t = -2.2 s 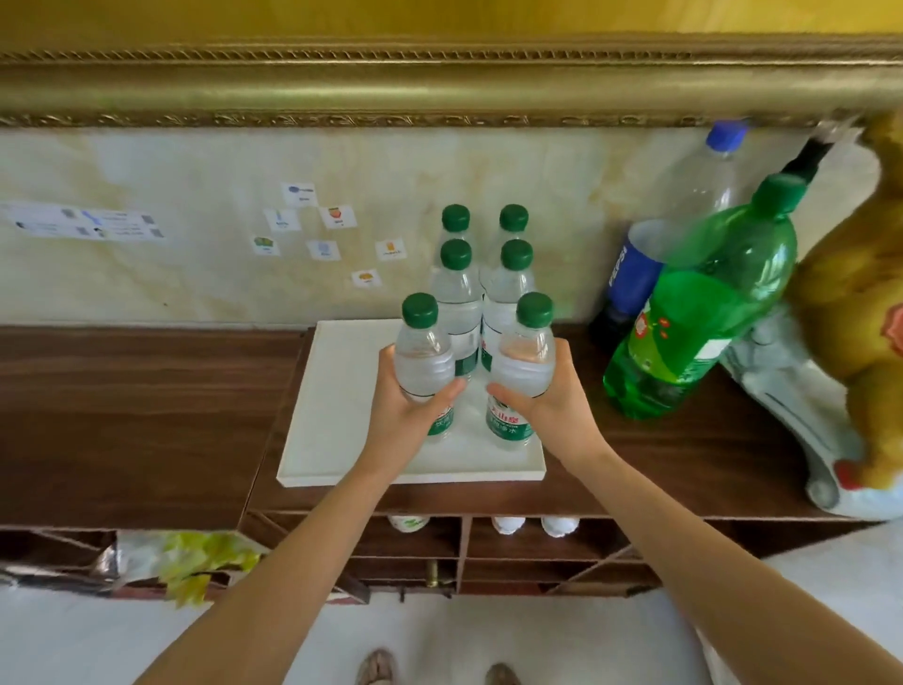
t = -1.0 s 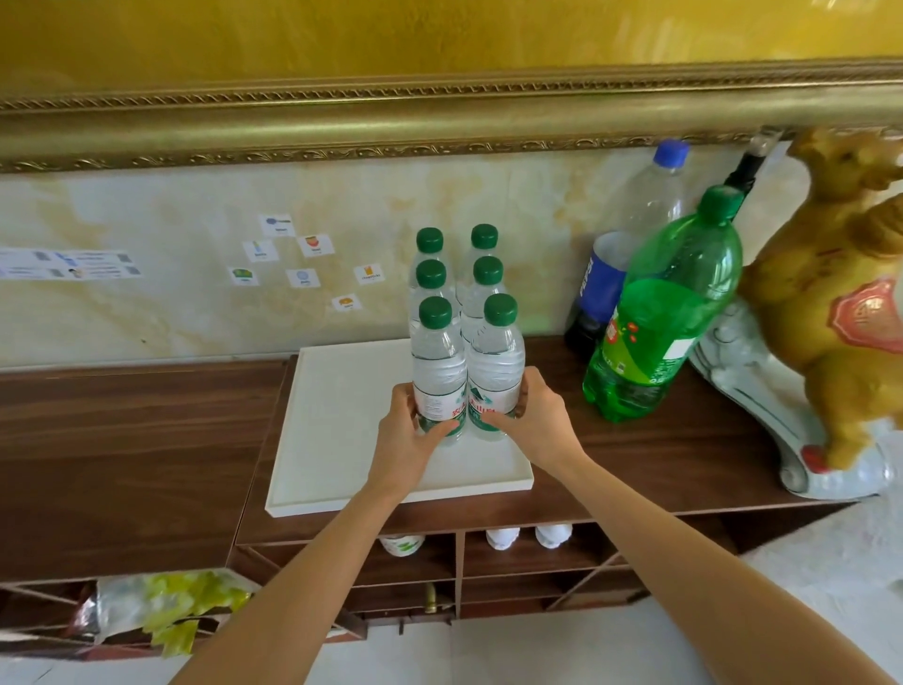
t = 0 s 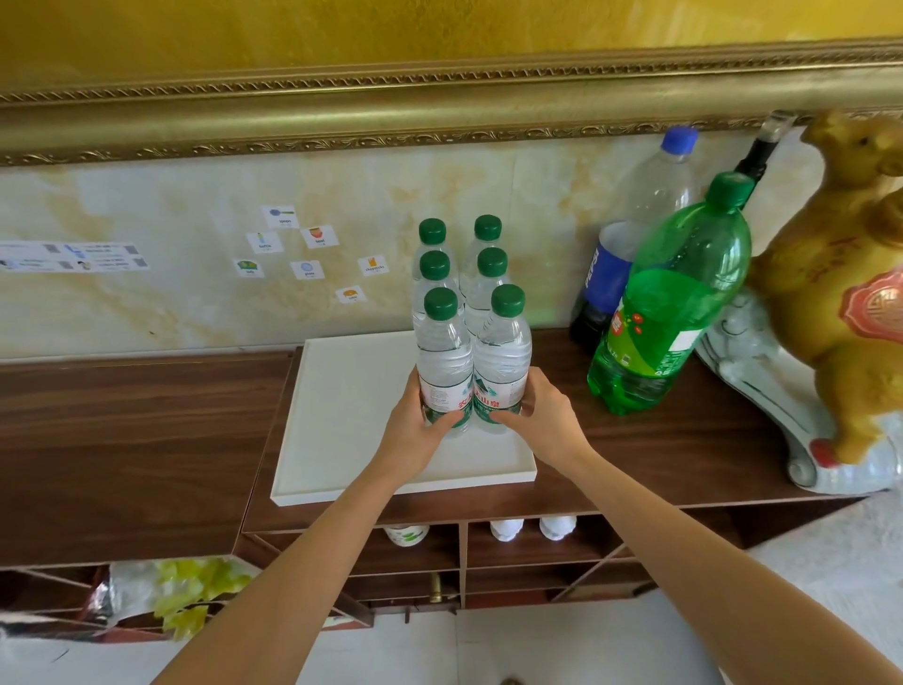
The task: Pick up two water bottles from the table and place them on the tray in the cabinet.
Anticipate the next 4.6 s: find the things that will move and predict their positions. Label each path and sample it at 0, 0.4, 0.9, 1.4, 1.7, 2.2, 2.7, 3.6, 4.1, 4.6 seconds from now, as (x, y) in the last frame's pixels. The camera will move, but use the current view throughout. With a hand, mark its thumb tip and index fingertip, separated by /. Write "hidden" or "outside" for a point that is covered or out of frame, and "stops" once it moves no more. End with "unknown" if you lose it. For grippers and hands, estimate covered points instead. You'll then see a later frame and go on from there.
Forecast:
left hand: (462, 412)/(441, 363) (466, 418)/(443, 359) (461, 400)/(444, 356) (409, 348)/(438, 350) (410, 349)/(446, 351) (394, 418)/(402, 408) outside unknown
right hand: (487, 411)/(507, 379) (496, 417)/(509, 376) (502, 412)/(515, 374) (522, 341)/(497, 361) (524, 341)/(498, 360) (536, 402)/(520, 388) (157, 683)/(176, 678) unknown

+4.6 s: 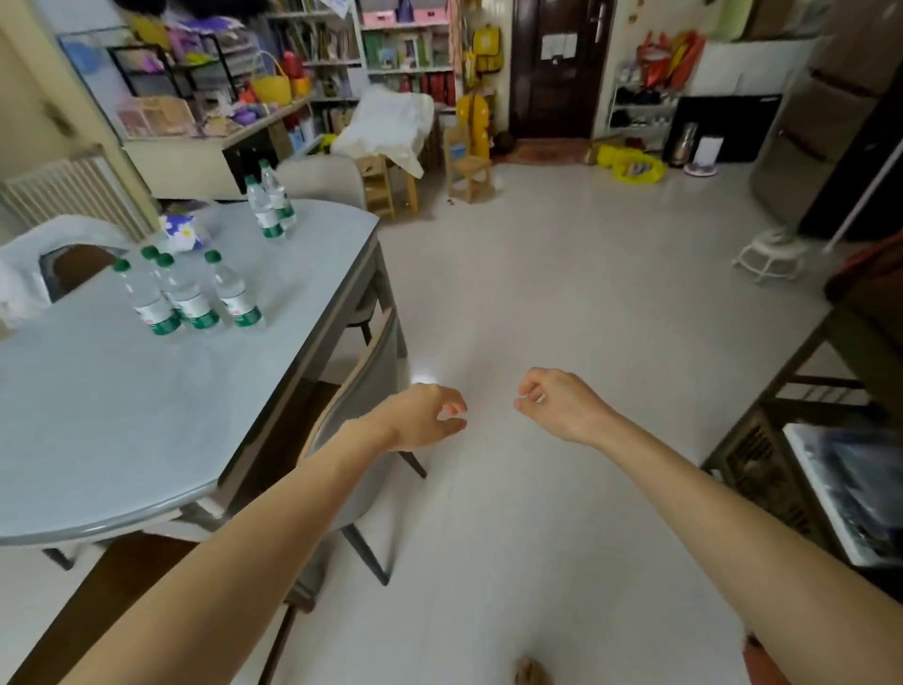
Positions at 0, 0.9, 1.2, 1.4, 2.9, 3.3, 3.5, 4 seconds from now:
green-capped water bottle: (264, 208) (264, 208) (264, 208) (264, 208) (260, 195) (286, 195) (332, 205) (465, 262)
green-capped water bottle: (278, 195) (278, 195) (278, 195) (278, 195) (268, 189) (274, 192) (308, 207) (414, 262)
left hand: (462, 419)/(463, 409) (395, 224)/(394, 228) (365, 222)/(357, 226) (340, 220)/(325, 225) (269, 194)/(264, 204) (286, 194)/(279, 206) (327, 203)/(320, 220) (455, 259)/(446, 285)
right hand: (516, 398)/(521, 396) (420, 214)/(422, 218) (384, 199)/(383, 203) (357, 195)/(356, 198) (269, 191)/(262, 191) (280, 186)/(269, 202) (314, 205)/(302, 217) (427, 254)/(413, 282)

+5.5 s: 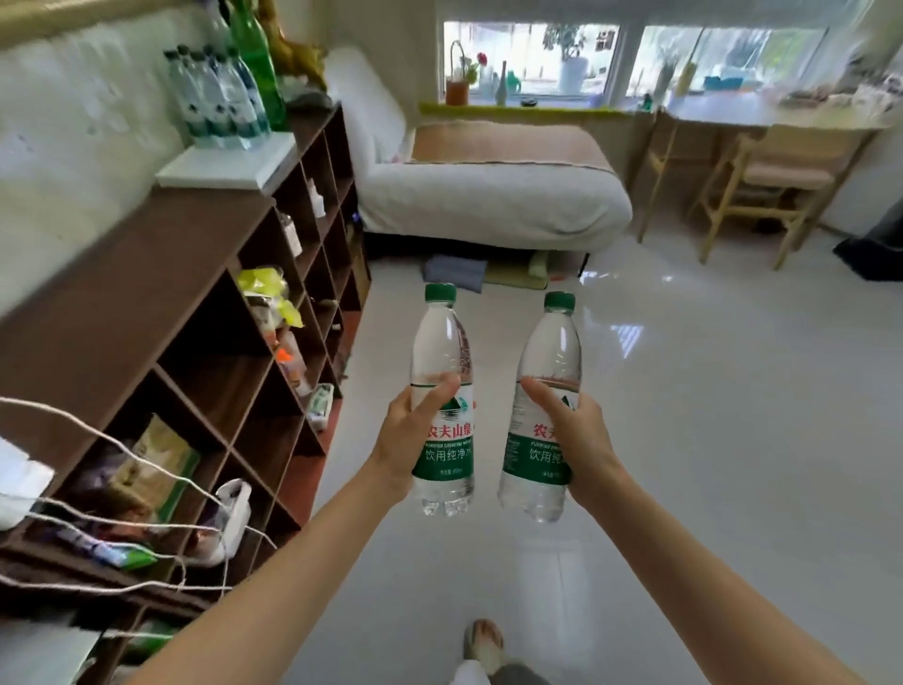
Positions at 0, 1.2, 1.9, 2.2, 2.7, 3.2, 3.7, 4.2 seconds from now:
green-capped water bottle: (442, 401) (294, 106) (179, 78) (166, 88) (164, 82) (169, 72) stops
green-capped water bottle: (543, 407) (332, 118) (190, 107) (173, 114) (177, 105) (178, 99) stops
left hand: (462, 387)/(465, 390) (296, 106)/(290, 124) (190, 104)/(172, 111) (184, 124)/(154, 118) (178, 118)/(150, 111) (174, 107)/(145, 88) (178, 103)/(144, 88) (183, 114)/(149, 90)
right hand: (520, 387)/(522, 389) (318, 95)/(317, 97) (188, 109)/(178, 94) (173, 117)/(161, 107) (173, 100)/(158, 80) (171, 86)/(151, 84) (171, 80)/(152, 77) (168, 82)/(147, 76)

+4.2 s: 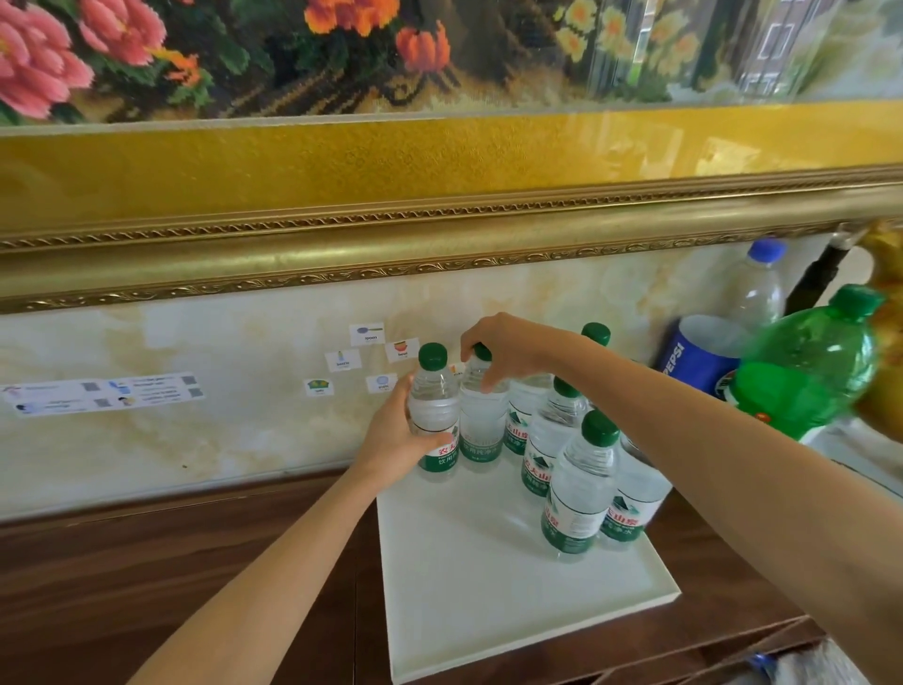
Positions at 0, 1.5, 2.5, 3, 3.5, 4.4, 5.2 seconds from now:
left hand: (453, 438)/(435, 380) outside unknown
right hand: (476, 386)/(464, 356) (233, 621)/(226, 601) unknown

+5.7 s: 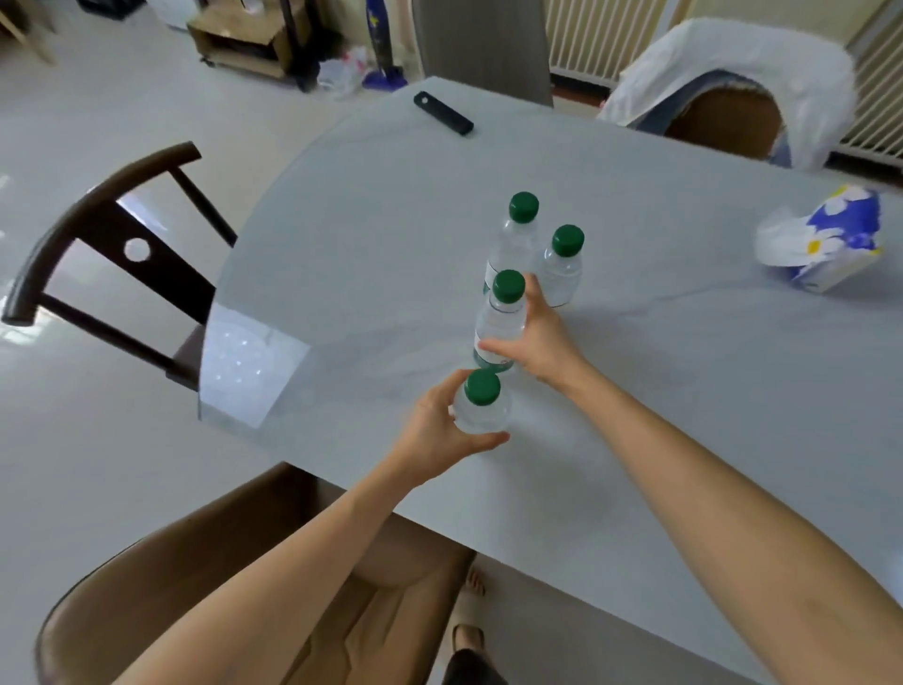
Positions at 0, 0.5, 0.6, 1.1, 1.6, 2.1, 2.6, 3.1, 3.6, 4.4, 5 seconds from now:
green-capped water bottle: (481, 405) (294, 411) (218, 438) outside outside outside outside outside hidden hidden hidden
green-capped water bottle: (501, 322) (412, 342) (360, 354) outside outside outside outside outside hidden hidden hidden
left hand: (511, 433)/(491, 383) (322, 397)/(302, 366) (230, 412)/(210, 378) outside outside outside outside outside unknown
right hand: (479, 343)/(503, 289) (368, 348)/(394, 295) (302, 344)/(332, 296) outside outside outside outside outside unknown

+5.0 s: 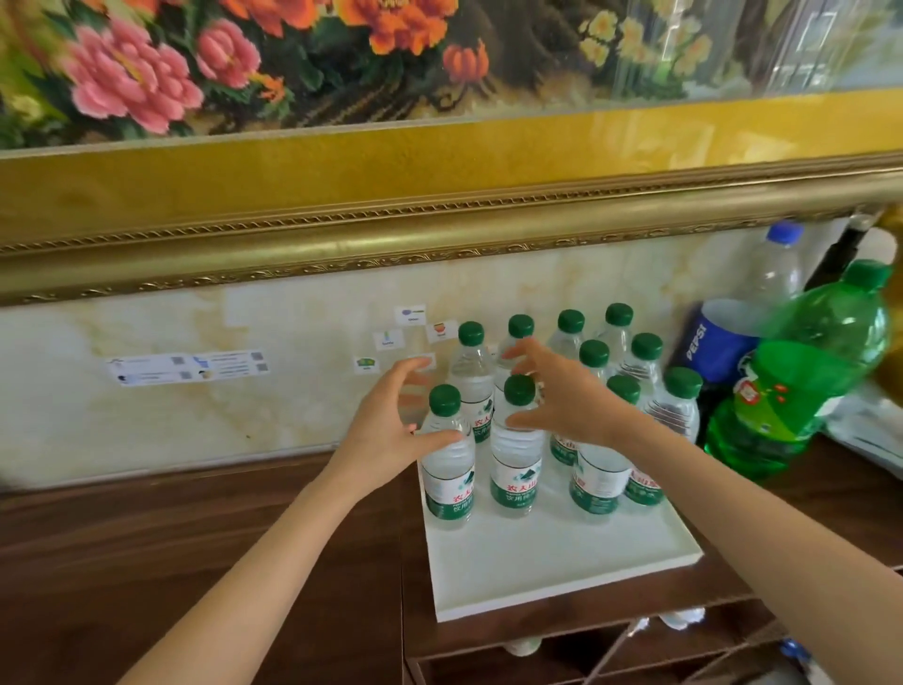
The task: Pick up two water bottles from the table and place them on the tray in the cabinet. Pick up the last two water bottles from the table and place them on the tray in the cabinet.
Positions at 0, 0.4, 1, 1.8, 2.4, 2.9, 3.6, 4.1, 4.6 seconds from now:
green-capped water bottle: (447, 456) (469, 445) (498, 420) (492, 421) (495, 418) (473, 429) hidden hidden hidden
green-capped water bottle: (516, 446) (521, 441) (538, 415) (537, 416) (536, 410) (536, 410) hidden hidden hidden
left hand: (465, 435)/(437, 358) (483, 446)/(482, 371) (508, 434)/(471, 354) (515, 458)/(467, 392) (485, 461)/(472, 427) (314, 538)/(310, 513) unknown
right hand: (501, 424)/(503, 360) (510, 428)/(519, 390) (530, 403)/(530, 358) (535, 406)/(529, 355) (527, 366)/(529, 329) (351, 486)/(350, 456) unknown

